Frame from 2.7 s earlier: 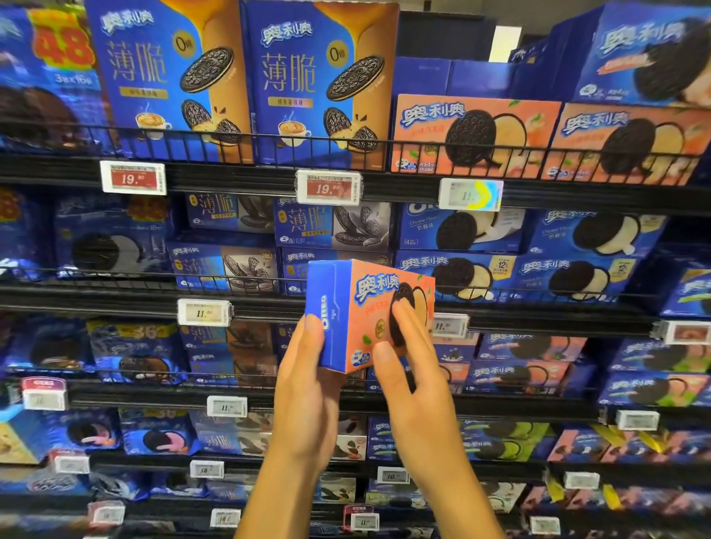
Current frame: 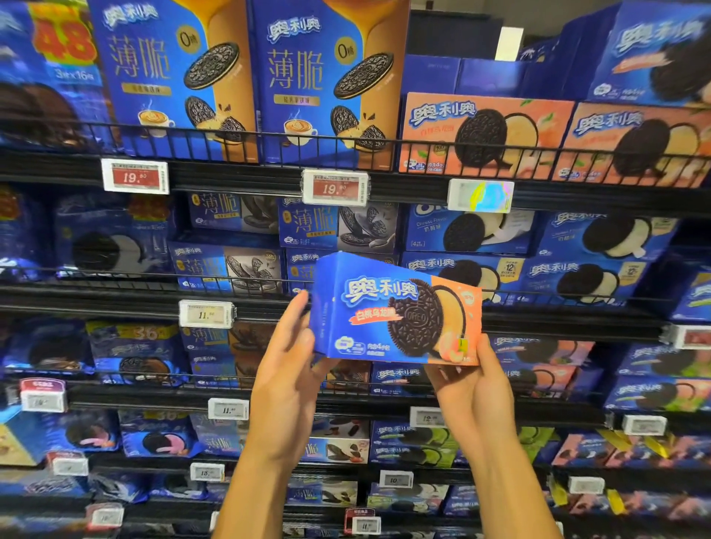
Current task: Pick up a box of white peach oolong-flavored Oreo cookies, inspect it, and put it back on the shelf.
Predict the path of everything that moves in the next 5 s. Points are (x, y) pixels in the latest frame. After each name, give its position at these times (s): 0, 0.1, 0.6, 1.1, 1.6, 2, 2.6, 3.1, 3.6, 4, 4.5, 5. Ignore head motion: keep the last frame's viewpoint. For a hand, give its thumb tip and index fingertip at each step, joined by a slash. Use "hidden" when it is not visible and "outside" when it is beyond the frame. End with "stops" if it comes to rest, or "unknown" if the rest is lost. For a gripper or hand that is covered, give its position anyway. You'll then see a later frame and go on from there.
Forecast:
white peach oolong Oreo box: (398, 311) (398, 308) (387, 303) (390, 296) (395, 291) (399, 288) (408, 290) (401, 283) (396, 272) (400, 263) (416, 255) (412, 272)
left hand: (325, 326)/(323, 296) (340, 332)/(338, 301) (373, 336)/(356, 291) (322, 320)/(315, 286) (308, 307)/(312, 282) (309, 303)/(315, 279) (320, 319)/(308, 274) (311, 310)/(292, 263) (295, 305)/(290, 258) (301, 273)/(300, 246) (315, 251)/(313, 233) (311, 233)/(340, 251)
right hand: (475, 337)/(451, 323) (467, 334)/(440, 321) (428, 329)/(401, 322) (462, 317)/(442, 307) (489, 303)/(470, 284) (494, 306)/(468, 289) (486, 310)/(470, 284) (493, 289)/(480, 271) (495, 281)/(473, 254) (502, 273)/(473, 258) (515, 263)/(475, 251) (503, 258)/(465, 253)

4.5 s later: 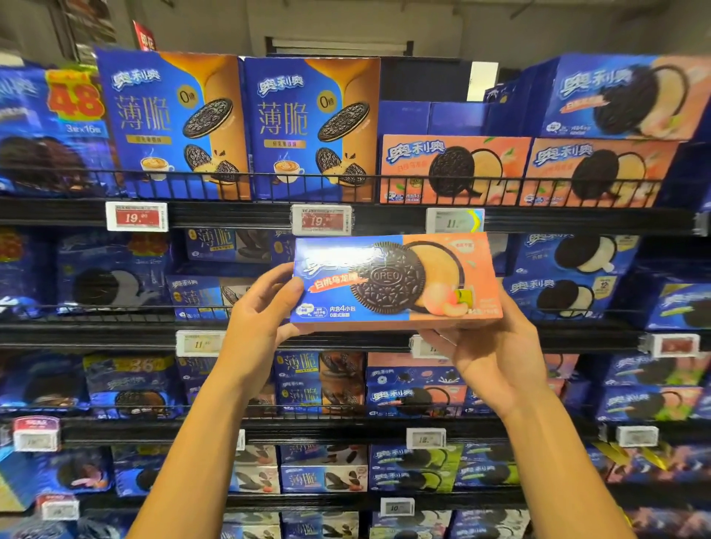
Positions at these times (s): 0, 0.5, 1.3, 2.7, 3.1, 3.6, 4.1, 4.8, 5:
white peach oolong Oreo box: (396, 280) (393, 295) (400, 275) (363, 272) (362, 273) (372, 255) (414, 250) (401, 281) (383, 271)
left hand: (303, 280)/(302, 263) (299, 264)/(327, 278) (308, 273)/(316, 258) (278, 280)/(328, 257) (276, 280)/(327, 256) (288, 255)/(330, 234) (369, 272)/(385, 238) (310, 296)/(321, 275) (308, 280)/(300, 251)
right hand: (486, 283)/(450, 274) (475, 279)/(441, 276) (490, 279)/(453, 267) (442, 277)/(454, 239) (446, 275)/(456, 238) (416, 273)/(436, 219) (436, 260)/(416, 237) (494, 285)/(455, 270) (461, 287)/(450, 270)

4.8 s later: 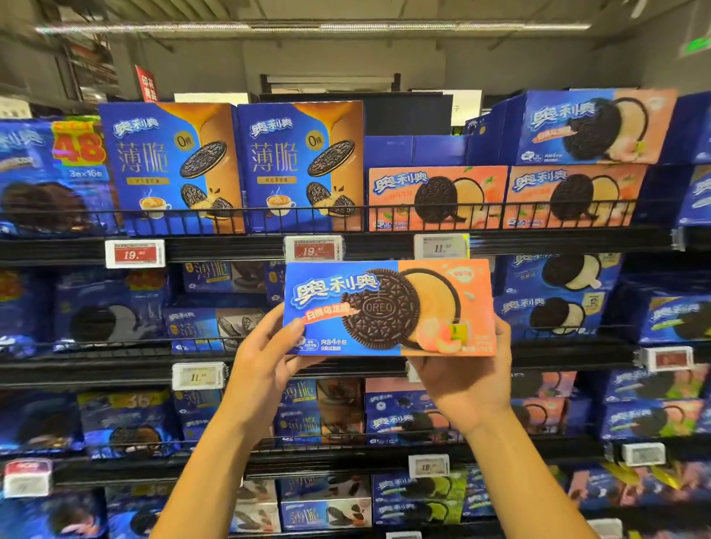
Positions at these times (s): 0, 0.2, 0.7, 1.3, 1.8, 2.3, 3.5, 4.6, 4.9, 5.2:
white peach oolong Oreo box: (389, 308) (372, 299) (394, 287) (391, 292) (389, 281) (393, 275) (447, 127) (434, 135) stops
left hand: (301, 326)/(312, 304) (299, 311)/(291, 283) (399, 303)/(351, 261) (291, 259)/(318, 266) (285, 261)/(313, 274) (302, 279)/(308, 249) (379, 126)/(380, 89) (389, 136)/(364, 107) (396, 147)/(368, 110) (405, 136)/(388, 113)
right hand: (477, 309)/(440, 295) (449, 310)/(438, 294) (451, 310)/(422, 302) (486, 274)/(450, 272) (484, 262)/(452, 265) (488, 276)/(467, 258) (528, 112)/(536, 97) (496, 133)/(516, 104) (497, 139)/(515, 109) (521, 135)/(527, 118)

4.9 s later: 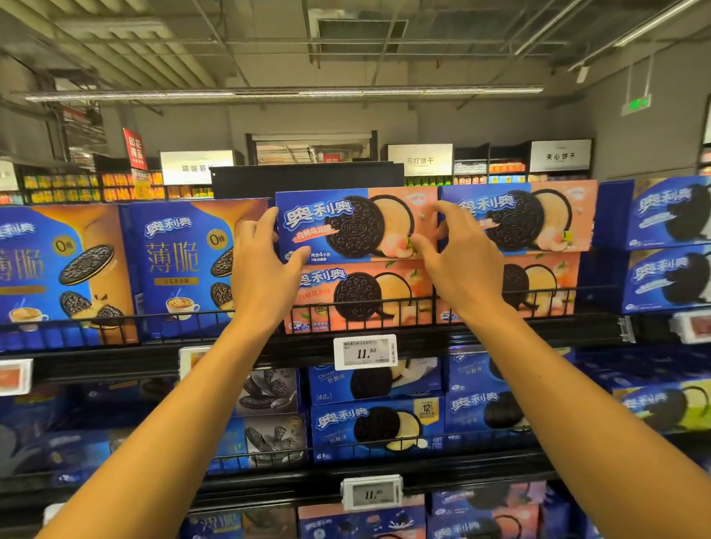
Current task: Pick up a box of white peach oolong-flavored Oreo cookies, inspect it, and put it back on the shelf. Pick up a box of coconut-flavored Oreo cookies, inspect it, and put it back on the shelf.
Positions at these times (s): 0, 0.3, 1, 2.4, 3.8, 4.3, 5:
left hand: (306, 244)/(274, 207) (308, 238)/(290, 214) (443, 347)/(458, 328) (664, 230)/(677, 216) outside outside outside
right hand: (414, 234)/(432, 203) (435, 233)/(442, 214) (590, 315)/(579, 304) outside outside outside outside

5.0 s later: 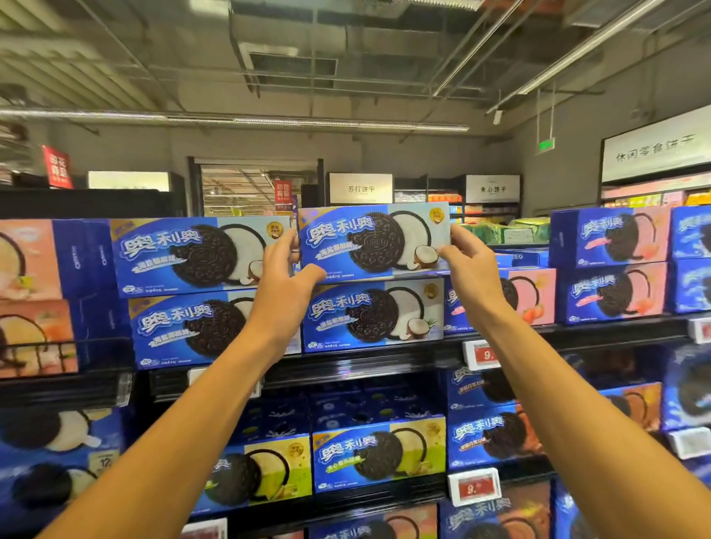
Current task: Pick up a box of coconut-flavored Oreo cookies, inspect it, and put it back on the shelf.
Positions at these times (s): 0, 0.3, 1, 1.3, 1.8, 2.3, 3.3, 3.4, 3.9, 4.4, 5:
coconut Oreo box: (374, 241) (376, 248) (354, 449) (359, 487) (393, 509) (409, 526) outside outside outside outside outside
left hand: (319, 265)/(317, 231) (304, 289)/(280, 241) (254, 517)/(260, 457) outside/(256, 494) outside/(348, 495) outside/(396, 527) outside/(303, 519) outside/(298, 517) outside/(290, 521) outside/(343, 519) outside/(261, 524)
right hand: (439, 250)/(432, 226) (446, 257)/(456, 232) (455, 475)/(446, 432) (459, 510)/(454, 467) outside/(416, 535) outside outside/(482, 529) outside outside/(462, 520) outside/(394, 490) outside/(427, 520)

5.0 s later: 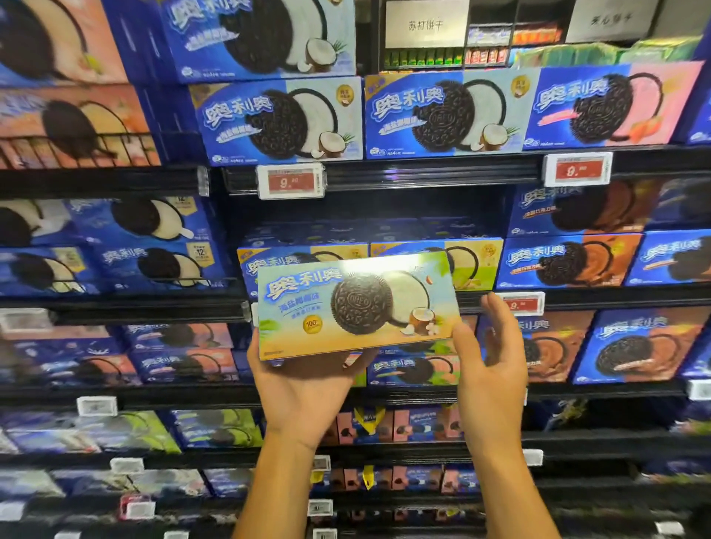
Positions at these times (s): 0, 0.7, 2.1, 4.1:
coconut Oreo box: (358, 304) (369, 305) (384, 294) (410, 313)
left hand: (283, 319)/(330, 290) (288, 318)/(333, 289) (309, 300)/(352, 284) (315, 322)/(313, 287)
right hand: (454, 321)/(480, 291) (465, 323)/(462, 294) (478, 317)/(462, 300) (486, 330)/(474, 310)

